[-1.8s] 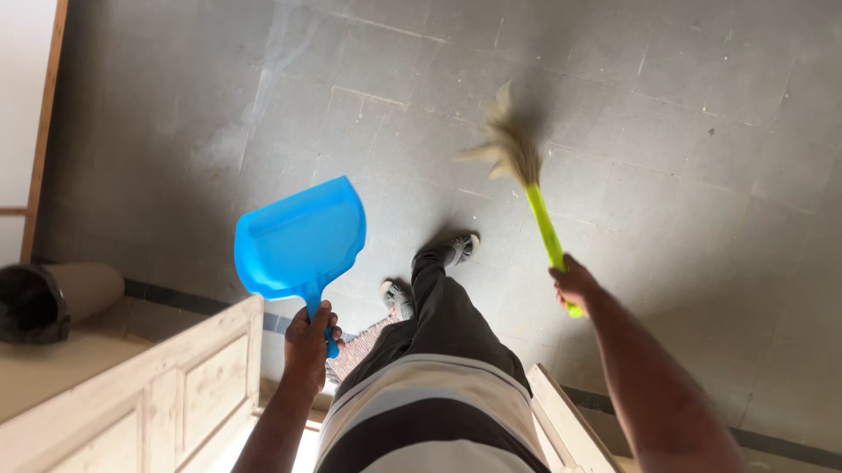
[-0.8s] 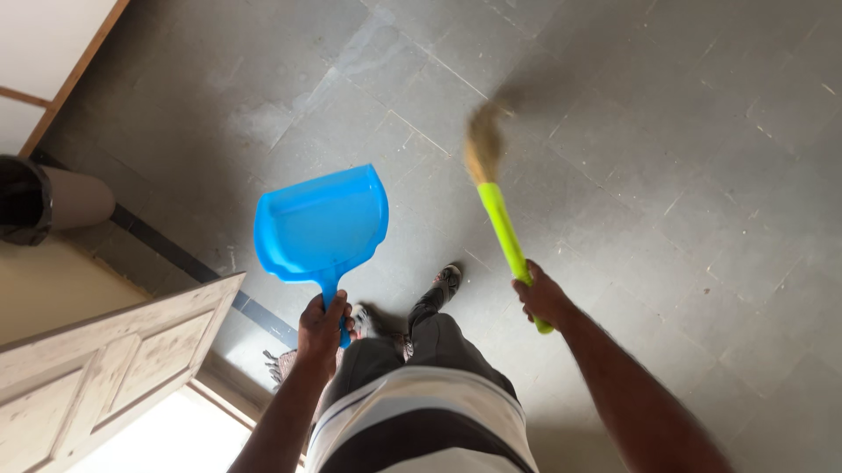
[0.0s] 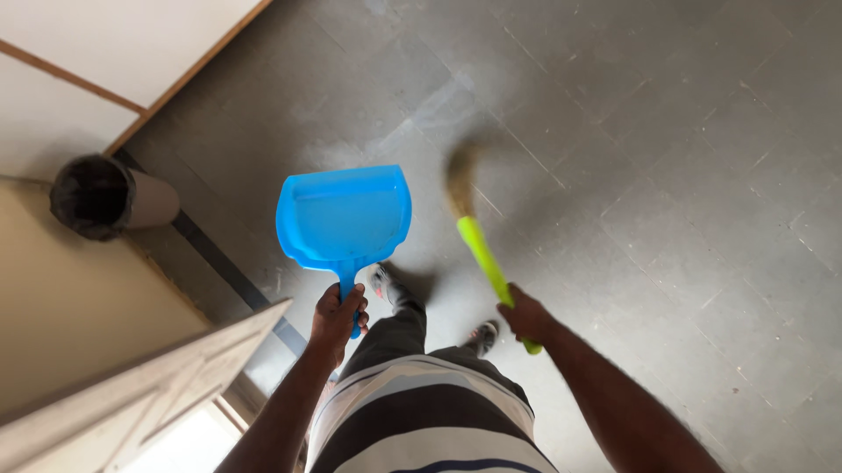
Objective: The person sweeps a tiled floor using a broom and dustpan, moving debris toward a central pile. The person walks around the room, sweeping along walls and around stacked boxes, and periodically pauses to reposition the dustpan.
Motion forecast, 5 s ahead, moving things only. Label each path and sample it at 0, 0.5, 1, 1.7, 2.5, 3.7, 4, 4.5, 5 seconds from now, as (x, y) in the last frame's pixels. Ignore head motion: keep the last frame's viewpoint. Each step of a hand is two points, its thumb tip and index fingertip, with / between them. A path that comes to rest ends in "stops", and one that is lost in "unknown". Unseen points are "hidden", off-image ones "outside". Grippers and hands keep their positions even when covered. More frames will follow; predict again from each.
blue plastic dustpan: (343, 225) (304, 166) (292, 166) (306, 152) (384, 71) outside outside outside outside
grass broom with lime green handle: (471, 233) (399, 230) (379, 201) (468, 169) (524, 144) (379, 86) (406, 78) outside outside
left hand: (361, 285)/(360, 296) (317, 230)/(316, 242) (309, 224)/(308, 239) (322, 213)/(321, 227) (397, 135)/(393, 152) (322, 18)/(320, 34) (297, 5)/(294, 21) outside/(313, 4) outside
right hand: (498, 305)/(505, 289) (426, 280)/(428, 271) (411, 262)/(422, 242) (480, 231)/(488, 222) (531, 192)/(534, 199) (438, 143)/(440, 123) (422, 127)/(432, 122) (414, 57)/(432, 47) (439, 27)/(442, 37)

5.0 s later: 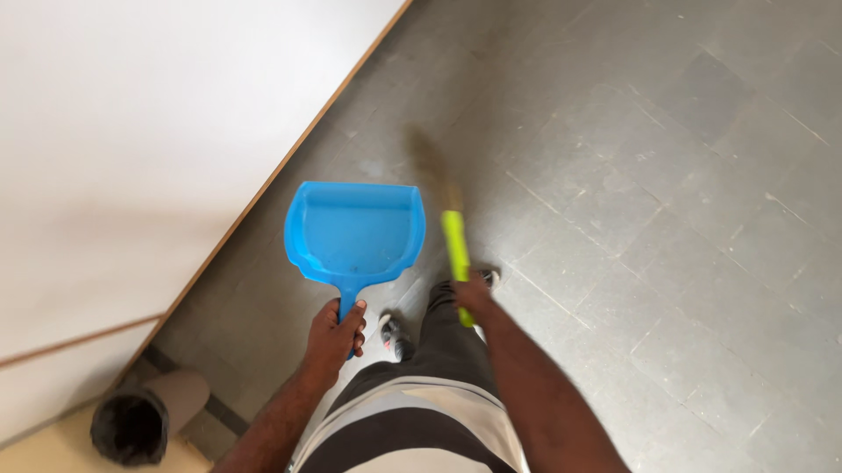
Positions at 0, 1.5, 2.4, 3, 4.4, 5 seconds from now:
blue plastic dustpan: (354, 239) (636, 36) (682, 75) (742, 181) outside outside
grass broom with lime green handle: (453, 223) (525, 133) (569, 167) (624, 277) (711, 364) (603, 469)
left hand: (362, 301)/(359, 315) (584, 61)/(569, 79) (626, 88)/(604, 89) (694, 191)/(672, 187) outside outside
right hand: (448, 277)/(451, 278) (506, 198)/(502, 200) (530, 205)/(537, 211) (572, 322)/(579, 325) (673, 350)/(657, 349) (594, 396)/(569, 410)

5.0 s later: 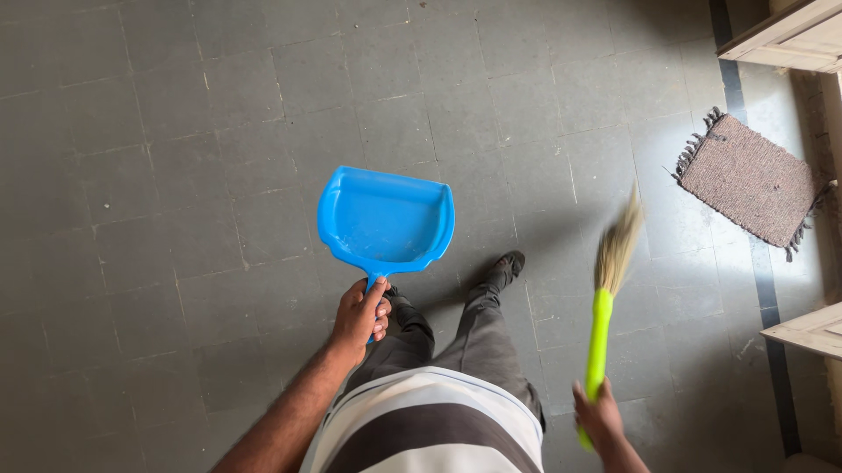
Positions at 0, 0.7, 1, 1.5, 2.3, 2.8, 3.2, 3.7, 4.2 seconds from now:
blue plastic dustpan: (385, 226) (488, 179) (546, 147) (613, 88) outside outside outside outside outside
grass broom with lime green handle: (603, 306) (637, 227) (691, 285) (667, 175) (730, 93) outside outside (707, 36) outside
left hand: (382, 279)/(387, 291) (481, 233)/(480, 247) (546, 206)/(530, 220) (609, 152)/(591, 162) outside outside outside outside outside
right hand: (571, 386)/(592, 377) (620, 343)/(635, 325) (655, 322)/(659, 329) (652, 273)/(675, 259) (702, 163)/(721, 167) (840, 130)/(836, 140) outside (750, 90)/(740, 77) outside

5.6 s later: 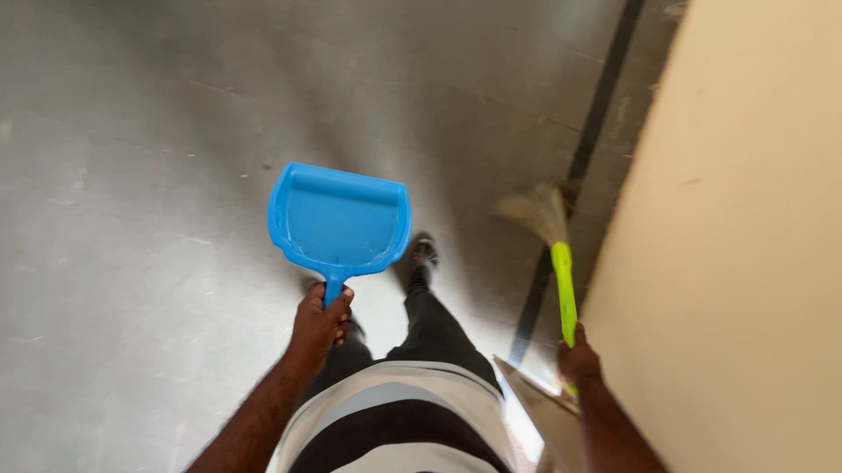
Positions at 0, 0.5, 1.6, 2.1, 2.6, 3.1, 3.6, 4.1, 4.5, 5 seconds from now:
blue plastic dustpan: (339, 226) (365, 219) (193, 343) (150, 414) (92, 401) (75, 349) (123, 373) (138, 405) (87, 431) outside
grass broom with lime green handle: (560, 258) (522, 207) (280, 198) (293, 236) (106, 174) (109, 190) (212, 245) (55, 214) (204, 302) outside
left hand: (351, 292)/(348, 299) (386, 283)/(384, 290) (228, 374)/(252, 372) (185, 434)/(209, 423) (134, 410)/(159, 391) (116, 341)/(140, 318) (151, 350)/(167, 327) (164, 376)/(176, 353) (115, 408)/(132, 382) (72, 468)/(89, 441)
right hand: (559, 337)/(582, 316) (538, 275)/(543, 254) (344, 252)/(344, 234) (343, 253)/(344, 252) (203, 191)/(195, 167) (172, 172)/(181, 164) (203, 141)/(207, 143) (102, 150)/(109, 145) (196, 213)/(195, 216) (71, 213)/(75, 205)

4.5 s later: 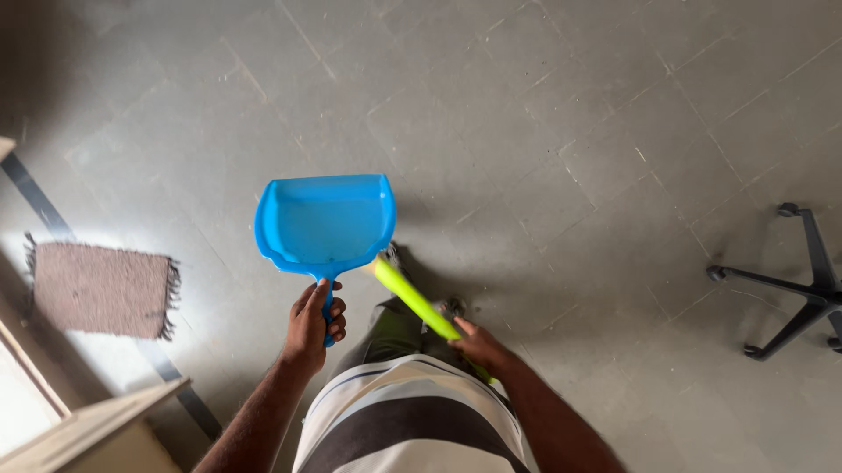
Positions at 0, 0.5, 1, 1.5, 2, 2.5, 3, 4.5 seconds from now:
blue plastic dustpan: (325, 230) (304, 158) (339, 136) (402, 83) (428, 44) (414, 29) outside outside
grass broom with lime green handle: (388, 275) (533, 177) (395, 207) (579, 84) (535, 175) (542, 77) (498, 82) outside
left hand: (323, 279)/(338, 287) (303, 203)/(319, 215) (342, 182)/(356, 193) (407, 132)/(419, 145) (433, 93)/(443, 110) (419, 78)/(435, 95) (352, 37)/(372, 54) outside
right hand: (451, 343)/(455, 322) (516, 261)/(521, 261) (445, 253)/(445, 237) (591, 173)/(596, 156) (579, 227)/(573, 220) (593, 177)/(594, 168) (523, 138)/(518, 136) outside

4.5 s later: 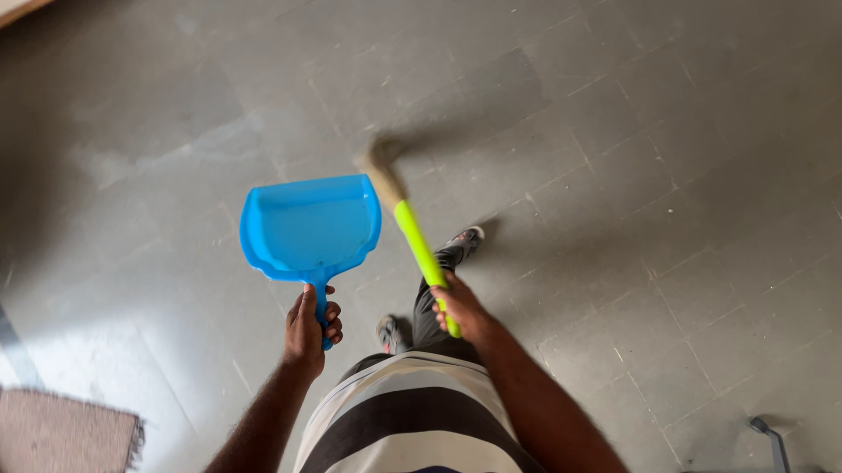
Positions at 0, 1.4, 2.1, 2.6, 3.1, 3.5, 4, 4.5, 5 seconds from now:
blue plastic dustpan: (311, 234) outside outside outside outside outside outside outside outside
grass broom with lime green handle: (405, 218) (555, 79) (384, 18) outside outside outside outside outside outside
left hand: (308, 285)/(333, 293) outside outside outside outside outside outside outside outside
right hand: (435, 291)/(441, 277) (545, 118)/(543, 125) (435, 54)/(440, 50) (559, 11)/(564, 18) outside outside outside outside outside

